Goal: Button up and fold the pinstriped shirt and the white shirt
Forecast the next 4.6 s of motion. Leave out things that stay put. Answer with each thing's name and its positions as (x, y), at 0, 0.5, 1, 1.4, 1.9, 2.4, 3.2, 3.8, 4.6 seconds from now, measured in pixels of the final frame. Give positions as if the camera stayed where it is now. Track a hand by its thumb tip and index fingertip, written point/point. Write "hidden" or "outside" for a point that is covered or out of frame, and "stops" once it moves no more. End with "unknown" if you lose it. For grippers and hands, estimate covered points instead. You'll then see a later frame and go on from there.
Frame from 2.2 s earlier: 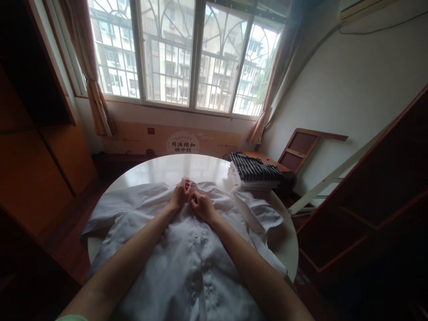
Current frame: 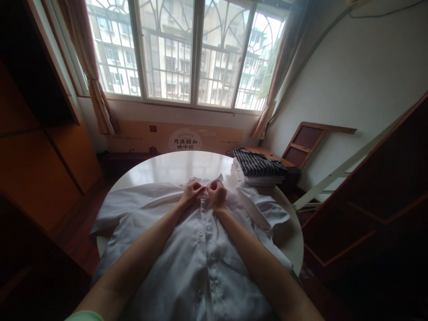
right hand: (209, 185)/(210, 186) (202, 190)/(201, 187) (203, 187)/(202, 186) (199, 189)/(201, 187) (203, 187)/(205, 186) (208, 184)/(208, 186) (205, 186)/(203, 186) (209, 186)/(205, 185) (206, 188)/(202, 189)

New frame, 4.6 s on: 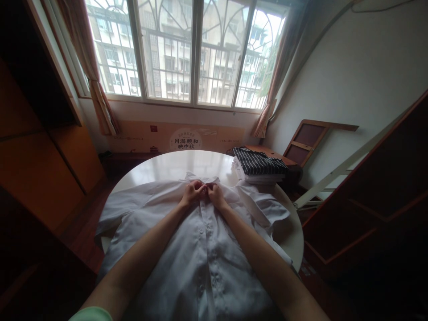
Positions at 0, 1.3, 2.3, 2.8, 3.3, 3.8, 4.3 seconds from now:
white button-up shirt: (205, 251) (205, 251) (205, 251) (205, 251) (205, 252) (203, 246) (201, 232)
left hand: (205, 186)/(204, 188) (204, 188)/(200, 189) (204, 189)/(203, 189) (203, 189)/(203, 189) (199, 185)/(201, 184) (182, 183)/(176, 179) (195, 182)/(193, 173)
right hand: (206, 187)/(202, 188) (204, 188)/(203, 187) (208, 187)/(205, 186) (207, 187)/(204, 187) (205, 188)/(203, 192) (216, 187)/(220, 187) (216, 178)/(220, 174)

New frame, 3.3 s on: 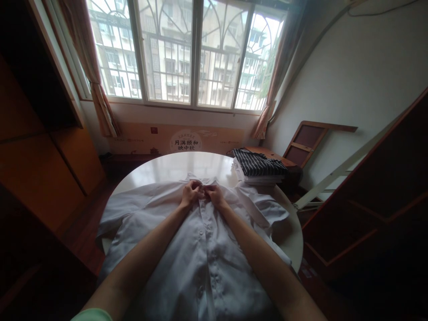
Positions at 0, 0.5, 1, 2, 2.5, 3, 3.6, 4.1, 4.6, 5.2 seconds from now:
white button-up shirt: (205, 252) (203, 247) (201, 233) stops
left hand: (199, 186)/(201, 185) (182, 184)/(176, 180) (195, 183)/(193, 175) (197, 193)/(200, 193) stops
right hand: (204, 189)/(203, 193) (216, 188)/(219, 188) (216, 179)/(219, 175) (202, 192)/(204, 191) (201, 187)/(200, 189) (199, 193)/(201, 191) (203, 189)/(206, 190) (201, 190)/(205, 195) (202, 191)/(206, 194) (200, 191)/(202, 195)

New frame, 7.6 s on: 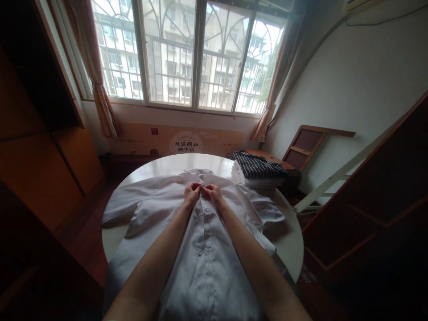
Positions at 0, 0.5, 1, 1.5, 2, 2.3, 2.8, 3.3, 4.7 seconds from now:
white button-up shirt: (203, 235) (203, 235) (203, 235) (202, 235) (203, 236) (205, 236) (205, 238) (205, 224) (205, 227)
left hand: (201, 186)/(201, 186) (202, 190)/(201, 187) (201, 190)/(201, 187) (199, 191)/(200, 187) (197, 189)/(196, 188) (201, 202)/(201, 201) (201, 216)/(200, 200) (202, 193)/(203, 192) (199, 197)/(201, 196)
right hand: (202, 188)/(204, 190) (202, 189)/(205, 190) (202, 189)/(205, 191) (202, 188)/(205, 191) (208, 187)/(210, 189) (209, 197)/(211, 201) (208, 220)/(208, 220) (212, 195)/(211, 194) (206, 197)/(203, 199)

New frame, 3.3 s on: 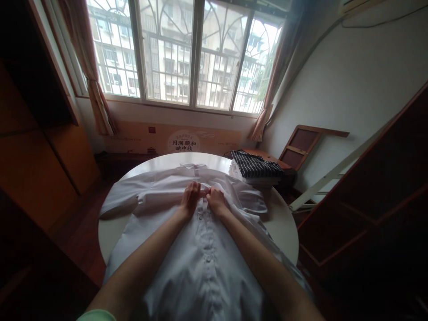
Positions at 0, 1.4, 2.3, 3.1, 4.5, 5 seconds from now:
right hand: (210, 195)/(209, 194) (204, 197)/(201, 199) (199, 194)/(199, 194) (200, 196)/(199, 196) (203, 194)/(201, 196) (205, 194)/(202, 194)

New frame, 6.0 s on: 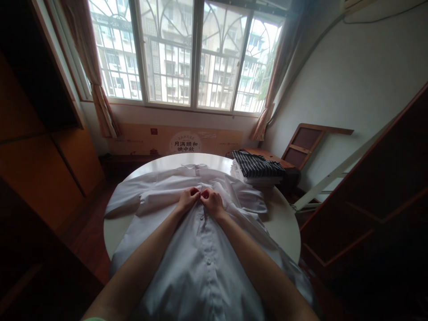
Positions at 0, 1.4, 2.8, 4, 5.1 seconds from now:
white button-up shirt: (203, 226) (186, 220) (201, 214) stops
left hand: (201, 193)/(201, 194) (181, 191)/(182, 183) (200, 198)/(201, 199) stops
right hand: (201, 196)/(202, 197) (226, 185)/(228, 175) (199, 195)/(206, 195) (211, 193)/(212, 193) (205, 198)/(203, 200)

